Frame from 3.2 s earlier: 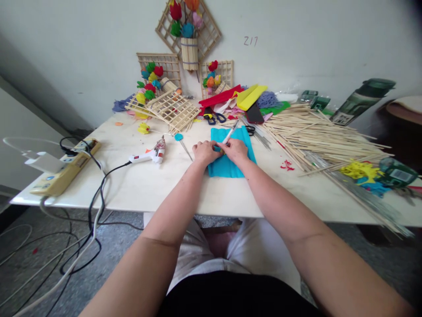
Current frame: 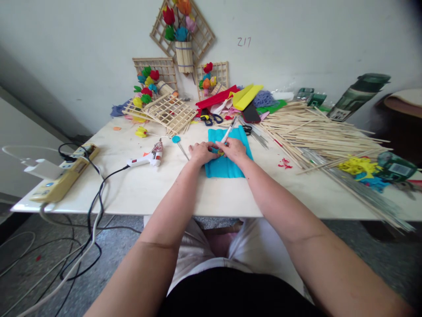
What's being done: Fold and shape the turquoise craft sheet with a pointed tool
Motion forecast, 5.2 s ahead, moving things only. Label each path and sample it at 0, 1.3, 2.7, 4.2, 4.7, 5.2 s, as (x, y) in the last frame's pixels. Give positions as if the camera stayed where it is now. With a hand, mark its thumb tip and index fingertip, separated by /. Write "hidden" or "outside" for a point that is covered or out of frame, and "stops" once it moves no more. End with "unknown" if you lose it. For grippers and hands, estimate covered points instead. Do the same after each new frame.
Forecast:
right hand: (216, 142)/(219, 146) (213, 148)/(218, 150) (215, 150)/(218, 151) stops

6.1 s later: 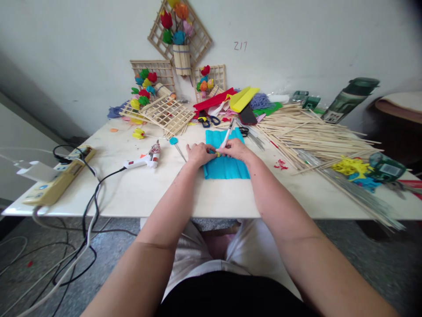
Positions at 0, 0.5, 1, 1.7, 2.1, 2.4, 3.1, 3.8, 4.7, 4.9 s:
white pen: (228, 136) (225, 137) (226, 137) (235, 132) (234, 136) (235, 139) (236, 141) (223, 153) stops
small yellow disc: (218, 154) (217, 154) (217, 154) (218, 153) (213, 146) (222, 147) (227, 147) (226, 154) stops
left hand: (218, 155)/(214, 151) (218, 155)/(215, 151) (218, 155)/(215, 152) (220, 153)/(216, 150) (214, 145)/(210, 147) (221, 146)/(218, 148) (225, 157)/(220, 148) stops
right hand: (216, 151)/(219, 152) (216, 153)/(218, 153) (217, 152)/(219, 153) (221, 141)/(223, 144) (224, 141)/(223, 142) (226, 144)/(223, 139) (229, 147)/(226, 141) (229, 150)/(224, 147) stops

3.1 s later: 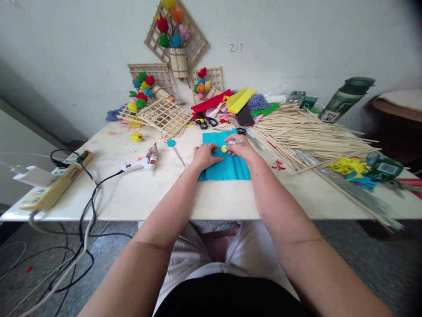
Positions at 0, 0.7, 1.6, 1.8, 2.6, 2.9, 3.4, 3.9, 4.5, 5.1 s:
white pen: (233, 143) (221, 154) (222, 152) (222, 151) (238, 133) (234, 136) stops
right hand: (227, 148)/(224, 143) (226, 152)/(222, 148) (225, 153)/(224, 147) (224, 153)/(224, 147) (227, 138)/(225, 140) (226, 142)/(224, 143) (225, 140)/(224, 143) (224, 142)/(223, 145) (224, 145)/(222, 145) (220, 143)/(224, 147)

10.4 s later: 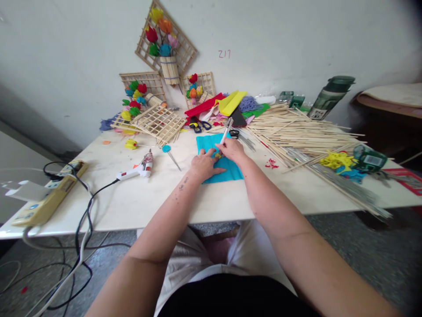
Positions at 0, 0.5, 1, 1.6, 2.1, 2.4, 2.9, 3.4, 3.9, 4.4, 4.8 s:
white pen: (225, 134) (225, 136) (224, 136) (223, 136) (222, 137) (221, 137) (225, 133) (230, 135) (234, 141) (231, 143) (232, 144)
right hand: (216, 144)/(220, 146) (217, 146)/(220, 147) (216, 146)/(220, 147) (217, 147)/(220, 148) (217, 148)/(220, 149) (217, 148)/(220, 149) (217, 147)/(220, 150) (218, 149)/(220, 154) (219, 150)/(221, 152) (221, 155)/(220, 154) (221, 156)/(220, 155)

